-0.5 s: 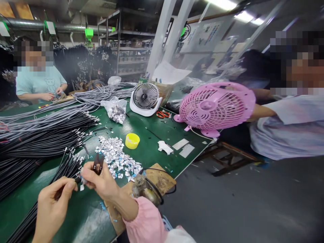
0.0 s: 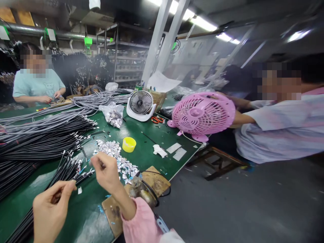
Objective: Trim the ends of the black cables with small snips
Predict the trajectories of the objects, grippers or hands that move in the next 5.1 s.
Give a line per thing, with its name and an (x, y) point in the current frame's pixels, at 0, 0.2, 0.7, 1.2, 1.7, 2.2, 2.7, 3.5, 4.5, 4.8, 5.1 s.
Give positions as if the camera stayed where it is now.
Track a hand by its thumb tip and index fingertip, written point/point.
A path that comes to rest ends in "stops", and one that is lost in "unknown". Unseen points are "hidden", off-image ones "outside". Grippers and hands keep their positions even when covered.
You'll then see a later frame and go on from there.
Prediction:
small dark thread snips: (101, 164) (96, 171) (95, 173) (120, 155) (100, 167) (97, 188) (99, 168) (104, 163) (100, 171) (102, 173) (102, 170)
black cable: (57, 196) (57, 195) (57, 194) (56, 196) (60, 194) (59, 192) (58, 193) (62, 191) (59, 192) (61, 194) (62, 193)
left hand: (75, 182)/(73, 191) (77, 182)/(75, 189) (74, 182)/(72, 192) (75, 180)/(72, 198) (74, 181)/(70, 203) (73, 178)/(73, 189) (75, 179)/(72, 187) (81, 181)/(75, 186) (78, 179)/(72, 190) stops
right hand: (93, 154)/(96, 167) (76, 165)/(89, 178) (73, 172)/(80, 177) (107, 145)/(108, 163) (81, 169)/(82, 174) (78, 179)/(76, 184) (80, 169)/(79, 173) (78, 173)/(80, 166) (82, 169)/(82, 166) (82, 169)/(81, 165) (81, 170)/(79, 165)

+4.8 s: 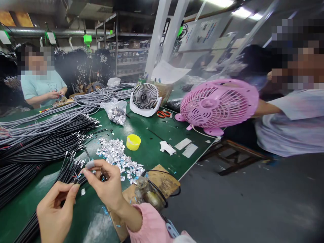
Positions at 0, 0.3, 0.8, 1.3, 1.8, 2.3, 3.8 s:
small dark thread snips: (103, 175) (104, 172) (103, 172) (101, 175) (101, 175) (100, 176) (106, 167)
left hand: (81, 185)/(75, 193) (80, 186)/(75, 192) (82, 187)/(77, 194) (82, 185)/(75, 192) (85, 186)/(76, 193) (79, 185)/(76, 193) (69, 172)/(68, 189)
right hand: (82, 172)/(81, 168) (81, 174)/(79, 168) (84, 174)/(79, 170) (84, 175)/(80, 167) (84, 176)/(77, 169) (84, 177)/(77, 171) (90, 163)/(85, 153)

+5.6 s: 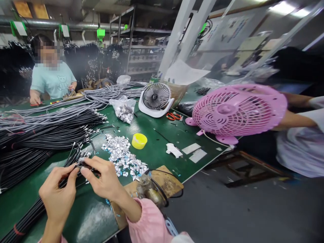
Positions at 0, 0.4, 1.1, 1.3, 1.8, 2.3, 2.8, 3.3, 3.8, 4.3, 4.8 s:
small dark thread snips: (95, 173) (95, 170) (98, 171) (101, 165) (99, 161) (105, 156) (101, 168) (100, 166) (103, 167) (100, 159) (104, 162)
black cable: (63, 179) (62, 181) (63, 180) (63, 179) (72, 180) (67, 180) (69, 180) (71, 182) (68, 180) (67, 182) (69, 184)
right hand: (81, 167)/(77, 163) (80, 167)/(76, 158) (83, 166)/(78, 164) (84, 164)/(82, 162) (89, 167)/(93, 173) (94, 154)/(88, 156) (87, 165)/(84, 168) (89, 165)/(90, 171) (88, 167)/(86, 173) (83, 163)/(82, 172) (88, 167)/(87, 169)

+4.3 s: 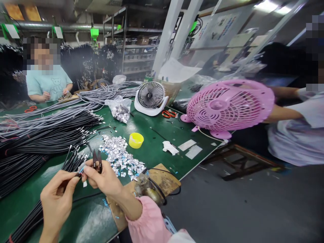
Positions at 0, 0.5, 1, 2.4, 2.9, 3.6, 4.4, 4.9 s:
small dark thread snips: (97, 162) (101, 164) (95, 170) (97, 176) (98, 172) (99, 163) (95, 166) (109, 157)
black cable: (64, 188) (65, 190) (58, 189) (58, 190) (57, 192) (67, 189) (61, 189) (63, 188)
left hand: (77, 175)/(79, 177) (77, 174)/(80, 178) (72, 177)/(73, 174) unknown
right hand: (79, 166)/(79, 176) (84, 170)/(84, 172) (79, 171)/(74, 164) (79, 171)/(76, 186) (78, 171)/(81, 177) (83, 170)/(91, 180) (75, 177)/(85, 186) (92, 153)/(96, 164)

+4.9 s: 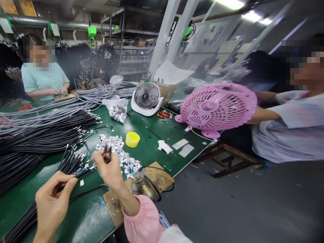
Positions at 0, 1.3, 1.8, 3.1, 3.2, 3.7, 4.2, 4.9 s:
small dark thread snips: (107, 155) (121, 149) (95, 165) (95, 174) (95, 175) (94, 177) (95, 172) (94, 177)
black cable: (60, 187) (59, 190) (56, 188) (59, 191) (59, 191) (55, 192) (53, 194) (61, 191)
left hand: (76, 177)/(75, 182) (73, 177)/(72, 190) (69, 177)/(67, 172) (67, 180)/(72, 175) (66, 181)/(70, 175) (65, 177)/(69, 191) (69, 176)/(67, 196) (75, 172)/(74, 193)
right hand: (90, 152)/(93, 163) (96, 146)/(98, 158) (79, 167)/(78, 167) (77, 174)/(74, 178) (77, 173)/(74, 178) (77, 175)/(74, 184) (74, 172)/(80, 179) (74, 176)/(82, 183)

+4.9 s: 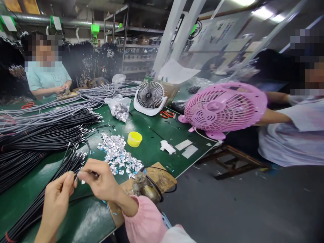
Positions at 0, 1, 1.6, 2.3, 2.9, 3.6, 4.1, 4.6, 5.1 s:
small dark thread snips: (95, 175) (121, 155) (99, 164) (96, 175) (96, 178) (99, 173) (100, 173) (98, 173) (100, 170)
black cable: (62, 189) (56, 191) (65, 191) (59, 187) (64, 189) stops
left hand: (76, 171)/(75, 191) (70, 175)/(67, 197) (78, 176)/(73, 198) (73, 175)/(73, 179) (77, 176)/(75, 183) (76, 176)/(74, 183) (78, 177)/(77, 182) (77, 177)/(75, 184) (76, 175)/(74, 182)
right hand: (75, 175)/(83, 181) (99, 153)/(102, 164) (78, 169)/(87, 181) (81, 172)/(78, 170) (82, 171)/(80, 168) (83, 171)/(82, 177) (84, 172)/(84, 176) (82, 172)/(82, 173) (80, 169)/(78, 161)

